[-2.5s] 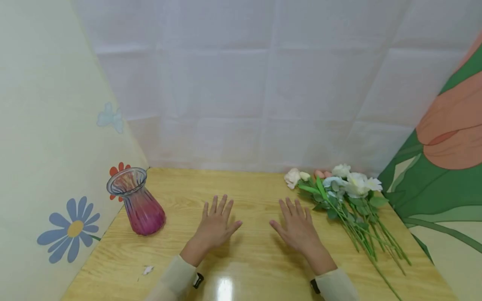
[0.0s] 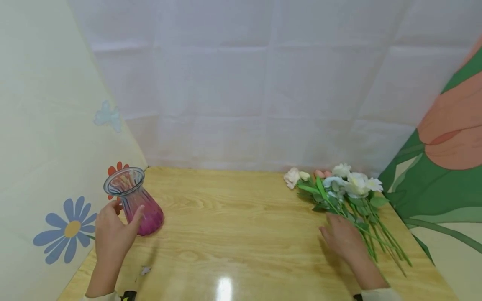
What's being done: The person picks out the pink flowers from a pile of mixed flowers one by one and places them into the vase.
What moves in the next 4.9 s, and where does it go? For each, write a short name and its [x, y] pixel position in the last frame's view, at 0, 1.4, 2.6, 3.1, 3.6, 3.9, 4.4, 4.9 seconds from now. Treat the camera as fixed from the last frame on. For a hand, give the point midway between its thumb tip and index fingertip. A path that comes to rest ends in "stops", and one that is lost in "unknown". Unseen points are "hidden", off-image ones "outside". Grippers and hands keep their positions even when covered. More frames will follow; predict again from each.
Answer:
pink and blue glass vase: [139, 202] [140, 204] [147, 210] [150, 211] [153, 213] [155, 214] [159, 217] [162, 218]
pale pink rose with cream bud: [309, 191] [308, 191] [313, 186] [304, 193] [295, 196] [293, 196] stops
left hand: [140, 204] [142, 187] [154, 192] [158, 195] [162, 199] [165, 200] [171, 204] [174, 205]
right hand: [334, 221] [360, 221] [358, 223] [333, 222] [317, 226] [314, 227] [317, 224] [331, 223]

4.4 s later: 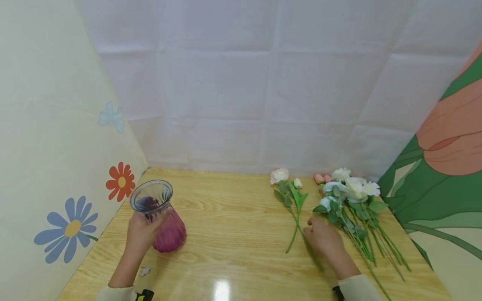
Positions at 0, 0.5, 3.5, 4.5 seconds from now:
pink and blue glass vase: [160, 217] [163, 218] [191, 227] [199, 231]
light blue flower stem: [341, 213] [341, 213] hidden [301, 198]
left hand: [172, 205] [176, 206] [205, 218] [215, 220]
right hand: [317, 227] [331, 226] unknown

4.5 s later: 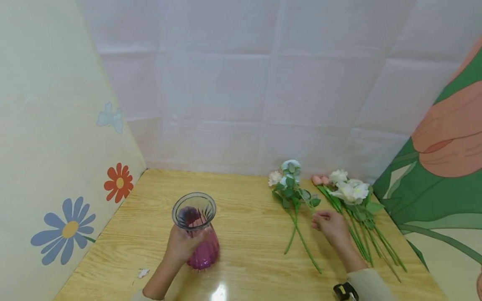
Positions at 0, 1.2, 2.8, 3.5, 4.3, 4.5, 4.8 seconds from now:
pink and blue glass vase: [198, 232] [208, 235] [218, 238] [225, 239] stops
light blue flower stem: [300, 199] [296, 208] stops
left hand: [214, 221] [225, 226] [235, 228] [242, 229] stops

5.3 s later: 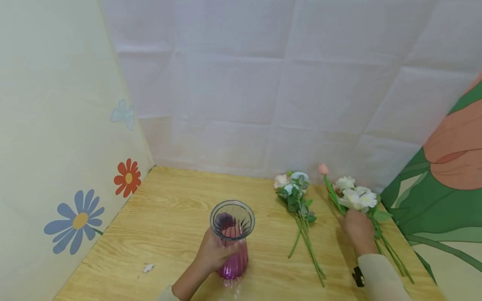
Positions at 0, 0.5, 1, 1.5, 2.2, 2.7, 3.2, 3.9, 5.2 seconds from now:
pink tulip: [337, 203] [334, 191] [334, 179] [336, 170] [333, 156] [335, 143] [321, 140] [301, 147] [252, 177]
right hand: [353, 224] [347, 209] [345, 200] [338, 192] [322, 183] [313, 176] [300, 176] [287, 184] [257, 212]

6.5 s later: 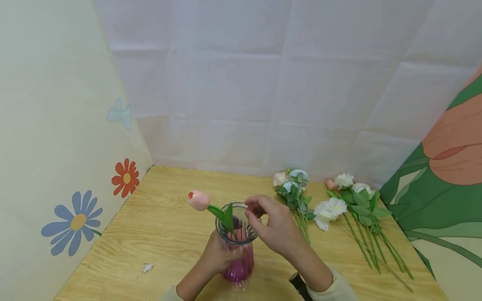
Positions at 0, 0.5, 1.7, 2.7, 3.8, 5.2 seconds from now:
right hand: [255, 209] [259, 209] [312, 212] [350, 219] unknown

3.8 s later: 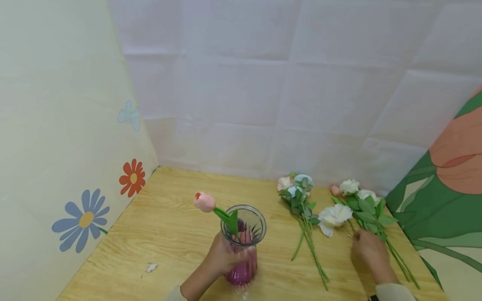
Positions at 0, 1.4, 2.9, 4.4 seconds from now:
large white flower: hidden [339, 207] [308, 188] [276, 191]

